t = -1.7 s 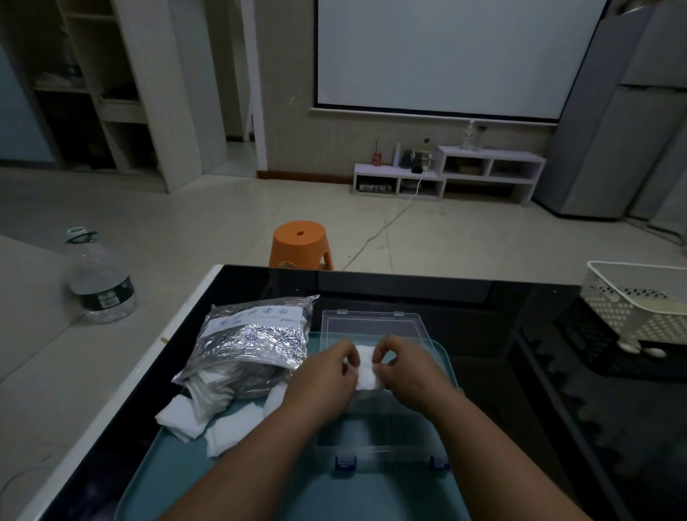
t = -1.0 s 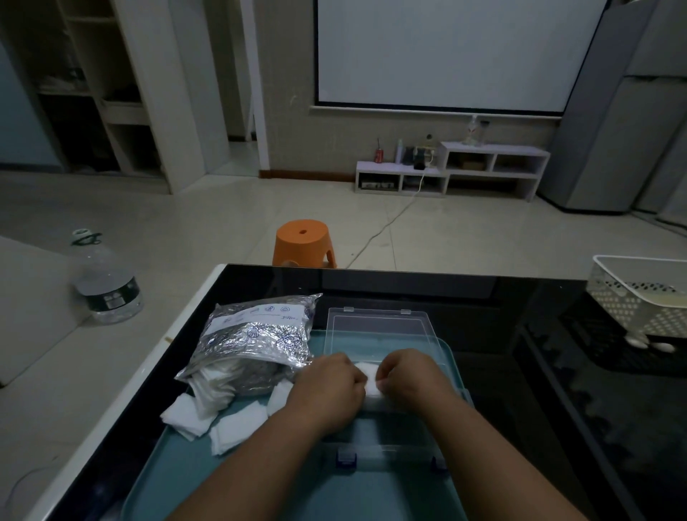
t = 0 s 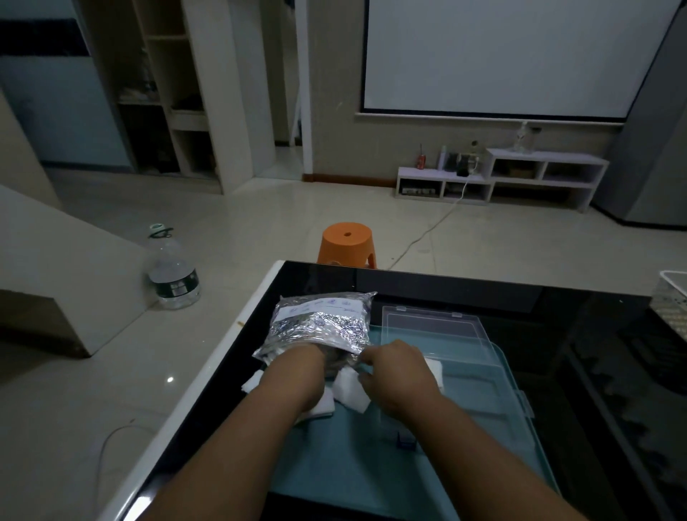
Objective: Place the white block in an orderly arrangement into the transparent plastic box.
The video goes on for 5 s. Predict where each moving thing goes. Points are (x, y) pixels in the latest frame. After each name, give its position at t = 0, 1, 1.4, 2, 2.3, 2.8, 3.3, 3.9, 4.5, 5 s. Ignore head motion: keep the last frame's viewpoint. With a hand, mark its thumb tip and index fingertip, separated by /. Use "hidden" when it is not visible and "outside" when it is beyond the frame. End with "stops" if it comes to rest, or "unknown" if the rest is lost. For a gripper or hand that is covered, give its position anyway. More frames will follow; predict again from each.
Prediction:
stack of white cotton pads: (319, 404) (320, 405) (319, 398) (330, 375) (360, 362) (406, 343) (408, 345) (398, 330) (404, 344) (404, 353)
left hand: (313, 375)/(314, 368) (304, 416)/(301, 392) (312, 404)/(311, 380) (326, 388)/(324, 367) (354, 363)/(350, 354) (387, 353)/(393, 339) (395, 345)/(404, 341) (378, 301)/(407, 319) (428, 362)/(432, 336) (416, 359)/(422, 324)
right hand: (363, 367)/(360, 360) (353, 399)/(355, 371) (350, 402)/(349, 388) (376, 384)/(376, 375) (403, 341)/(408, 326) (414, 341)/(415, 335) (413, 340)/(418, 336) (407, 337)/(423, 330) (390, 378)/(400, 283) (390, 377)/(393, 290)

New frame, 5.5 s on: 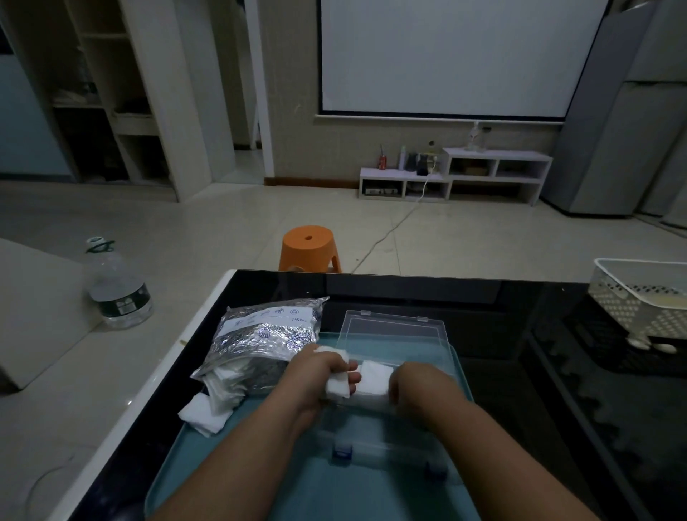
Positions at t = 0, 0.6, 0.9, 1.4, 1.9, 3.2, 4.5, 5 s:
transparent plastic box: (391, 403) (378, 402) (378, 410) stops
stack of white cotton pads: (335, 373) (346, 360) (367, 359) (401, 374) (396, 389) hidden (397, 392) (397, 392)
stack of white cotton pads: (203, 414) (203, 414) (203, 414) (203, 414) (203, 414) (203, 414) (215, 412) (219, 409)
left hand: (342, 370)/(343, 355) (357, 358)/(341, 334) (362, 358)/(351, 329) (391, 372)/(393, 371) (384, 384)/(392, 385) (293, 365)/(303, 361) (194, 403)/(191, 392) (173, 405)/(188, 392)
right hand: (399, 403)/(397, 394) (391, 405)/(382, 391) (397, 358)/(402, 350) (414, 368)/(412, 366) (411, 391)/(404, 384) (338, 362)/(332, 355) (212, 406)/(230, 395) (243, 429)/(249, 416)

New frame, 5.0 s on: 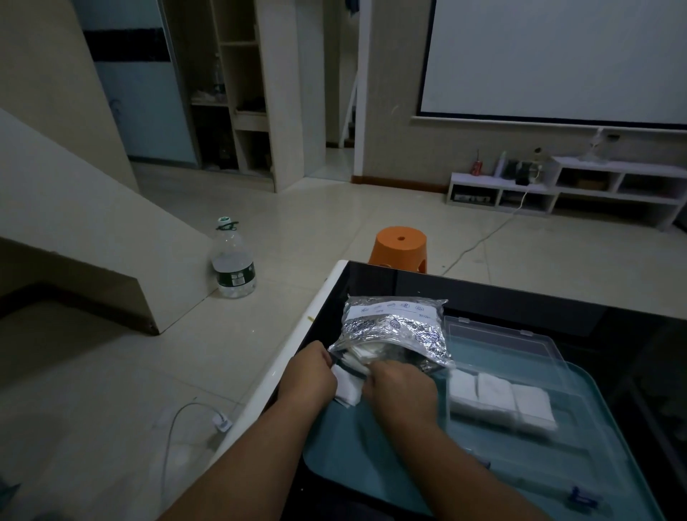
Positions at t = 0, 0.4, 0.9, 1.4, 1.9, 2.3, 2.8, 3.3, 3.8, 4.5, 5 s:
stack of white cotton pads: (348, 385) (365, 371) (467, 352) (489, 350) (501, 367) (506, 365) (499, 359) (492, 363) (528, 365) (573, 407) (566, 417)
left hand: (317, 372)/(329, 363) (338, 361)/(344, 348) (447, 348)/(436, 338) (470, 314)/(474, 328) (486, 360)/(478, 326) (497, 327)/(502, 352) (521, 369)/(525, 360) (506, 353)/(505, 356) (527, 353)/(527, 359) (565, 399)/(569, 393) (557, 405)/(551, 398)
right hand: (372, 407)/(382, 397) (380, 388)/(390, 379) (488, 363)/(498, 359) (500, 375)/(505, 367) (490, 400)/(496, 327) (495, 387)/(515, 357) (487, 391)/(509, 298) (493, 378)/(508, 300) (543, 362)/(555, 362) (581, 398)/(578, 393) (585, 415)/(581, 412)

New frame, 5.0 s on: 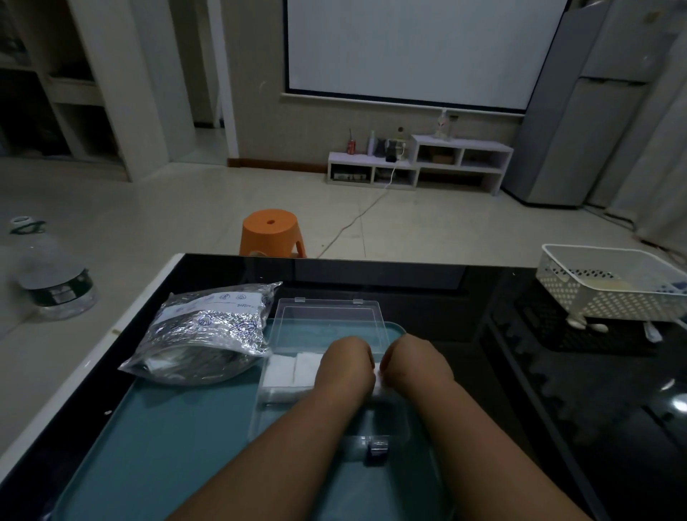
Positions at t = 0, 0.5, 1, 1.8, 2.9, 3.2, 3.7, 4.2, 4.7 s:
silver foil bag: (204, 331) (204, 331) (219, 325) (212, 330) (202, 322) (203, 312) (202, 306) (201, 312) (193, 315)
left hand: (370, 367)/(369, 361) (306, 349)/(319, 332) (184, 333)/(190, 325) (145, 341)/(143, 358) (158, 313)/(165, 314) (156, 306)/(154, 300) (154, 336)/(160, 324) (151, 340)/(155, 331) (145, 368)/(176, 352)
right hand: (394, 370)/(392, 368) (355, 343)/(355, 344) (248, 324)/(253, 332) (250, 356)/(230, 337) (227, 309)/(236, 304) (223, 301)/(247, 298) (236, 300)/(242, 306) (271, 331)/(256, 324) (233, 354)/(221, 349)

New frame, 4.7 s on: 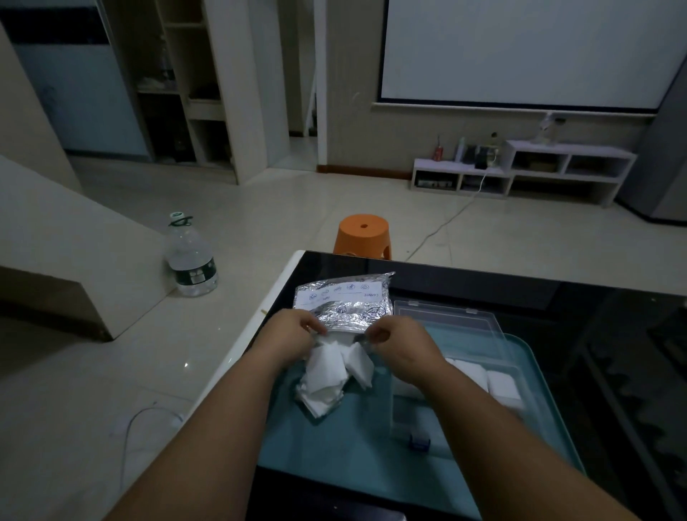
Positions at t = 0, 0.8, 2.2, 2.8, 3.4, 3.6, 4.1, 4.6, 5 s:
stack of white cotton pads: (326, 366) (347, 356) (406, 332) (417, 335) (414, 337) (403, 340) (394, 344) (405, 327) (402, 324)
left hand: (304, 343)/(328, 334) (317, 364)/(318, 351) (379, 335)/(383, 332) (390, 323)/(393, 327) (334, 351)/(354, 357) (328, 384)/(338, 369) (326, 367)/(326, 367) (342, 319)/(344, 323) (373, 325)/(377, 325)
right hand: (373, 342)/(362, 336) (375, 357)/(367, 351) (414, 328)/(409, 319) (409, 333)/(414, 329) (409, 340)/(412, 330) (401, 341)/(404, 333) (395, 345)/(396, 337) (405, 329)/(406, 317) (408, 327)/(404, 313)

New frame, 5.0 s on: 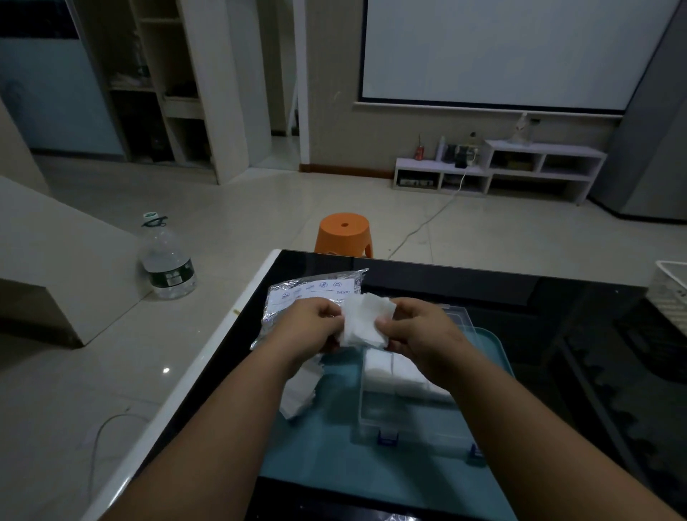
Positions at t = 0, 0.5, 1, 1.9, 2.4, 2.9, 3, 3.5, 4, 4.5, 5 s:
stack of white cotton pads: (366, 320) (382, 320) (389, 321) (393, 322) (388, 315) (383, 319) (374, 315) (367, 325) (384, 333) (386, 333) (371, 331)
left hand: (342, 322)/(346, 322) (360, 294)/(373, 314) (377, 318)/(377, 323) (382, 321)/(385, 325) (382, 315)/(380, 317) (385, 294)/(398, 308) (388, 309)/(398, 307) (391, 332)/(383, 315) (404, 345)/(407, 310) (404, 347)/(415, 311) (379, 333)/(379, 322)
right hand: (376, 323)/(373, 309) (387, 322)/(394, 310) (395, 315)/(403, 309) (394, 312)/(405, 306) (400, 316)/(406, 309) (387, 330)/(405, 318) (383, 329)/(405, 320) (373, 344)/(388, 270) (373, 362)/(383, 273) (373, 362)/(378, 276) (399, 347)/(395, 278)

